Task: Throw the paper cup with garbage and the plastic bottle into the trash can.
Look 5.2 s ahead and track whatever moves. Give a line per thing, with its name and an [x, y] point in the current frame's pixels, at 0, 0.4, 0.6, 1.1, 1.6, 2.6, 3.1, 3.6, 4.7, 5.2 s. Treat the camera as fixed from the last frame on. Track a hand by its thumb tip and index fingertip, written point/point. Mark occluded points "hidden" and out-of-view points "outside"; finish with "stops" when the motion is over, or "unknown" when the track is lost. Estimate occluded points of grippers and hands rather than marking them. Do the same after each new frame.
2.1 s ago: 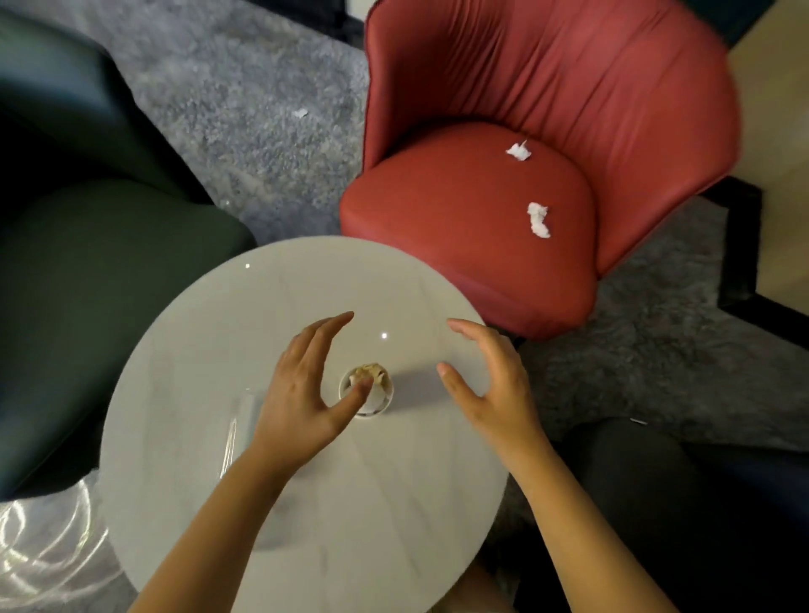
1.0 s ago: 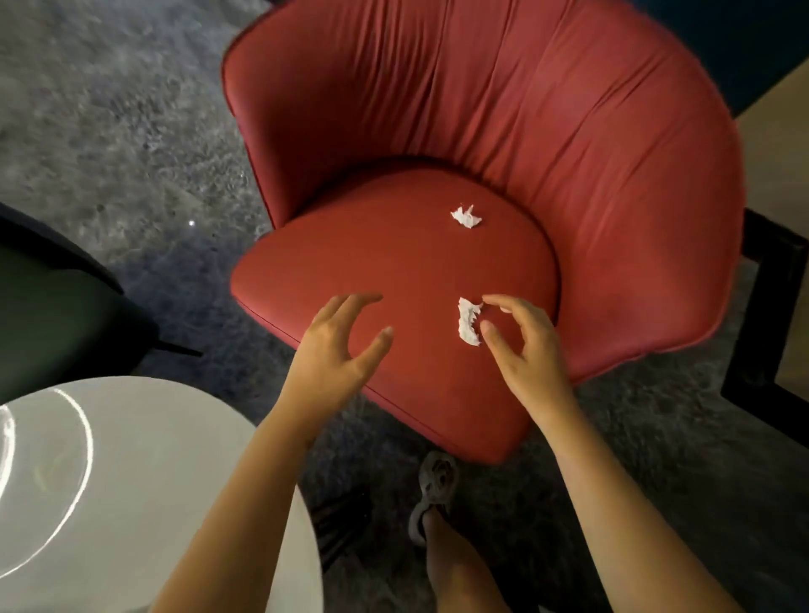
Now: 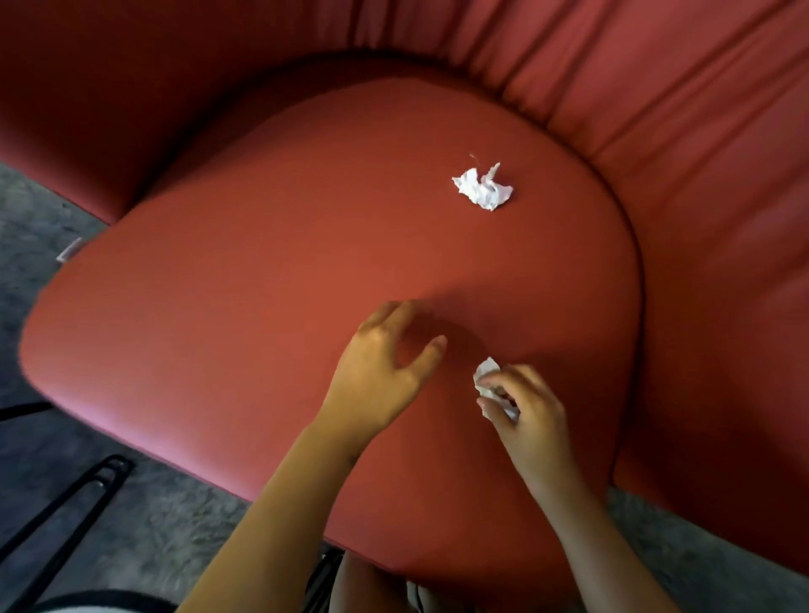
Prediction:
long crumpled white tissue: [493, 386] [482, 216] [463, 224] [459, 286] hidden outside hidden hidden hidden hidden
small crumpled white tissue: [483, 188] [483, 188] [461, 192] [446, 254] hidden outside hidden hidden hidden hidden
left hand: [443, 338]/[440, 310] [438, 249]/[436, 225] [428, 236]/[428, 215] [444, 280]/[436, 227] unknown
right hand: [484, 403]/[482, 390] [479, 205]/[477, 196] [458, 220]/[454, 214] [430, 273]/[452, 234] unknown

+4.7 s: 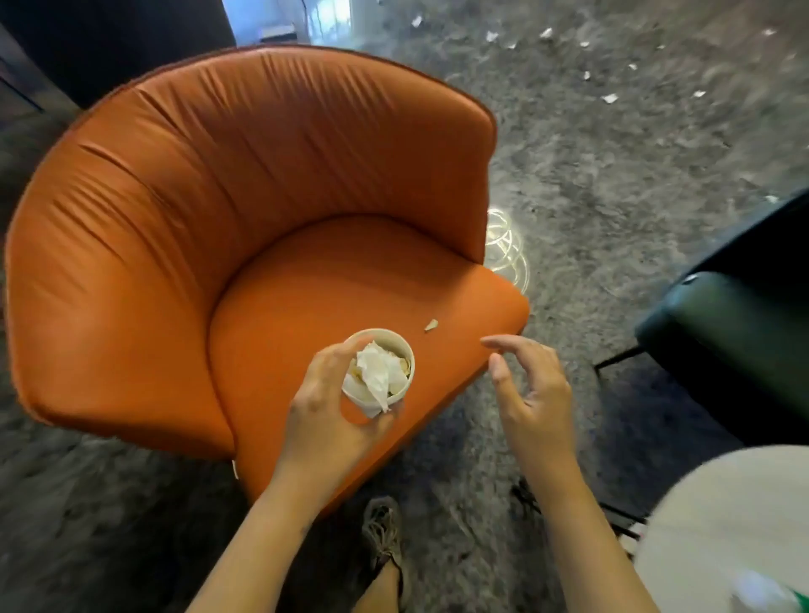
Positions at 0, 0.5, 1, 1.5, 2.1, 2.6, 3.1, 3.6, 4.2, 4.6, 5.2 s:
white paper cup: [377, 370] [373, 337] [386, 339] [380, 333] [376, 330] [386, 336] [395, 326] [527, 332] outside [775, 531] outside
clear plastic bottle: [774, 597] [774, 597] [774, 597] [774, 597] [774, 597] [774, 597] [774, 597] [774, 597] [774, 597] outside outside
small white paper scrap: [431, 325] [431, 325] [431, 325] [423, 345] [428, 349] [394, 324] hidden hidden hidden hidden hidden
left hand: [396, 408]/[373, 340] [383, 361]/[368, 323] [396, 359]/[378, 330] [390, 354]/[378, 323] [391, 344]/[373, 327] [401, 348]/[390, 337] [406, 343]/[392, 324] [531, 367]/[539, 323] outside [785, 579]/[790, 532] outside
right hand: [493, 351]/[481, 337] [419, 333]/[417, 324] [424, 329]/[433, 322] [429, 341]/[425, 335] [421, 353]/[426, 348] [392, 327]/[395, 321] [397, 322]/[406, 311] [553, 330]/[554, 327] outside outside outside

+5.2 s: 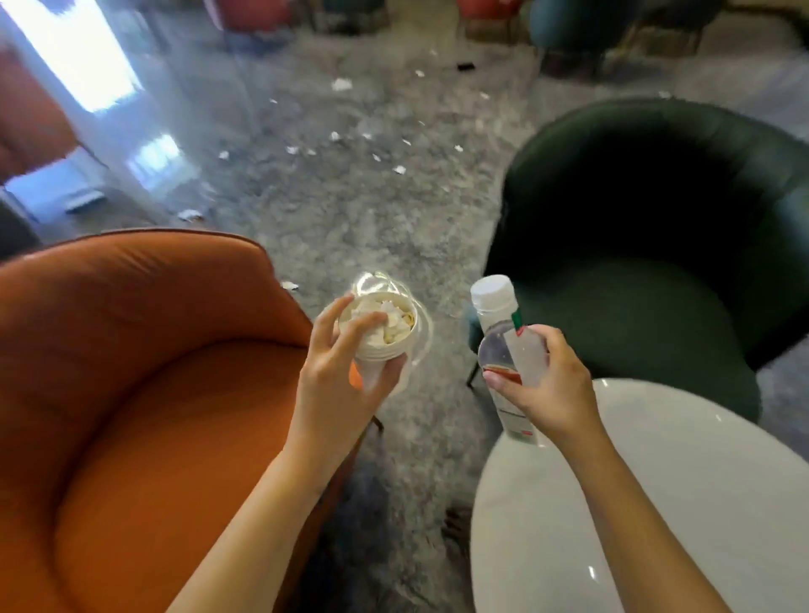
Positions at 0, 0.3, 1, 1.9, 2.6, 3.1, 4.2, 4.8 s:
white paper cup: [380, 332] outside hidden hidden hidden hidden outside outside
clear plastic bottle: [512, 360] [218, 226] hidden hidden hidden hidden outside outside
left hand: [401, 358]/[389, 323] outside unknown
right hand: [482, 374]/[519, 331] [173, 252]/[224, 180] unknown

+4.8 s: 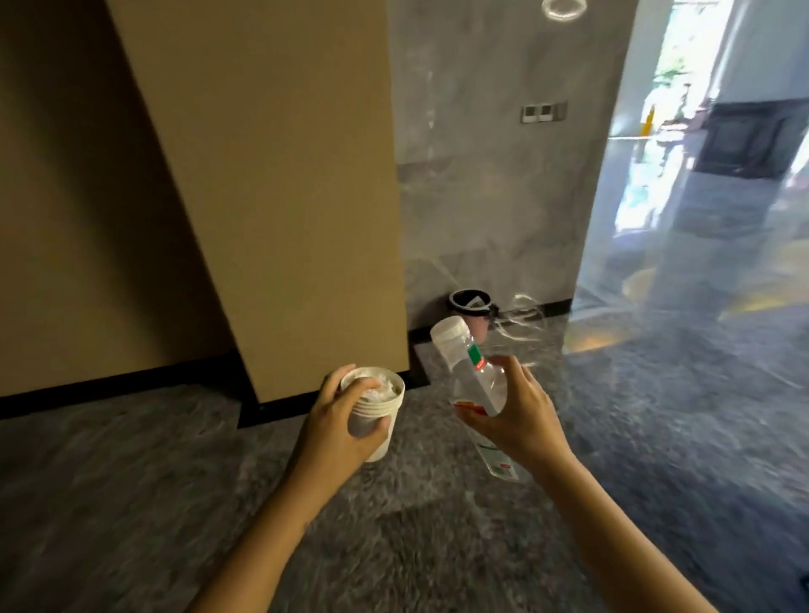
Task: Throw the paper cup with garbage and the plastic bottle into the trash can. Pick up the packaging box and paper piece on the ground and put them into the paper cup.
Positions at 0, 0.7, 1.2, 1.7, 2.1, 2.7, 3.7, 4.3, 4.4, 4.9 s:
white paper cup: [375, 409] [471, 232] [477, 208] [475, 241] [471, 276] [473, 284] hidden hidden hidden hidden
clear plastic bottle: [480, 398] [505, 228] [507, 205] [498, 240] [486, 279] [482, 284] hidden hidden hidden hidden
left hand: [384, 420]/[378, 390] [475, 234]/[473, 223] [480, 210]/[478, 204] [480, 243]/[475, 239] [476, 277]/[471, 274] [477, 284]/[474, 282] [572, 159]/[578, 155] [697, 154]/[706, 148] [713, 160]/[723, 154] outside
right hand: [454, 407]/[484, 362] [493, 231]/[508, 218] [499, 209]/[510, 200] [492, 243]/[499, 237] [481, 280]/[489, 278] [481, 284]/[488, 282] [588, 166]/[596, 160] [711, 159]/[726, 155] [727, 167]/[745, 164] outside

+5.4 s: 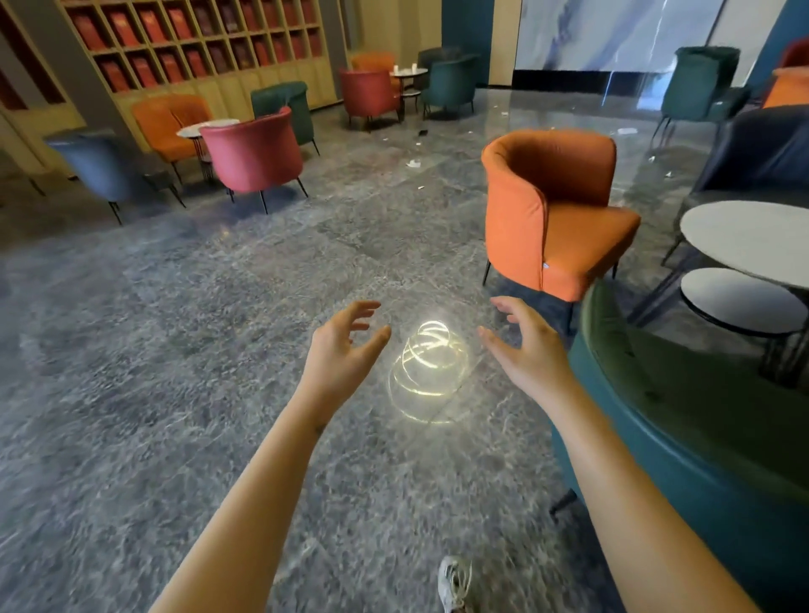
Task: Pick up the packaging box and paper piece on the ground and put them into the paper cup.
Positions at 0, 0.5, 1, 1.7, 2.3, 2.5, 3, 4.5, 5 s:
left hand: [389, 324]/[382, 301] [385, 175]/[379, 166] [407, 104]/[405, 99] [432, 75]/[431, 70] [485, 68]/[488, 64] [513, 67]/[517, 63] [585, 57]/[592, 54] [674, 79]/[673, 77] [636, 118]/[632, 117]
right hand: [478, 326]/[488, 297] [435, 175]/[441, 163] [442, 112]/[447, 104] [464, 80]/[470, 74] [510, 75]/[518, 71] [539, 77]/[547, 73] [602, 67]/[611, 64] [639, 81]/[632, 76] [621, 114]/[610, 112]

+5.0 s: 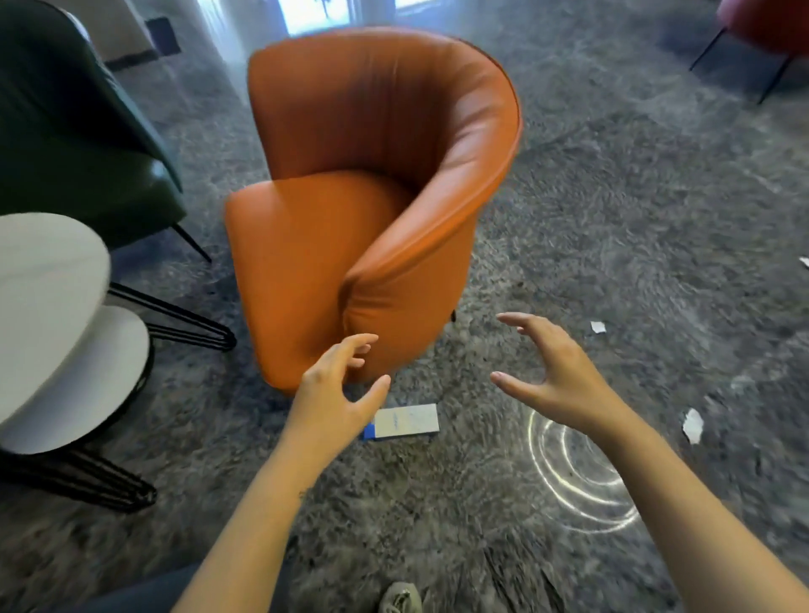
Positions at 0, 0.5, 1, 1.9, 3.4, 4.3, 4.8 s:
blue and white packaging box: [402, 421] [402, 421] [403, 423] [481, 411] [615, 572] outside [628, 610]
left hand: [387, 377]/[379, 337] [428, 441]/[427, 424] [415, 431]/[409, 407] [489, 437]/[487, 403] [624, 607]/[637, 571] outside outside
right hand: [485, 373]/[492, 312] [466, 444]/[471, 413] [433, 437]/[429, 406] [519, 452]/[535, 423] outside outside outside

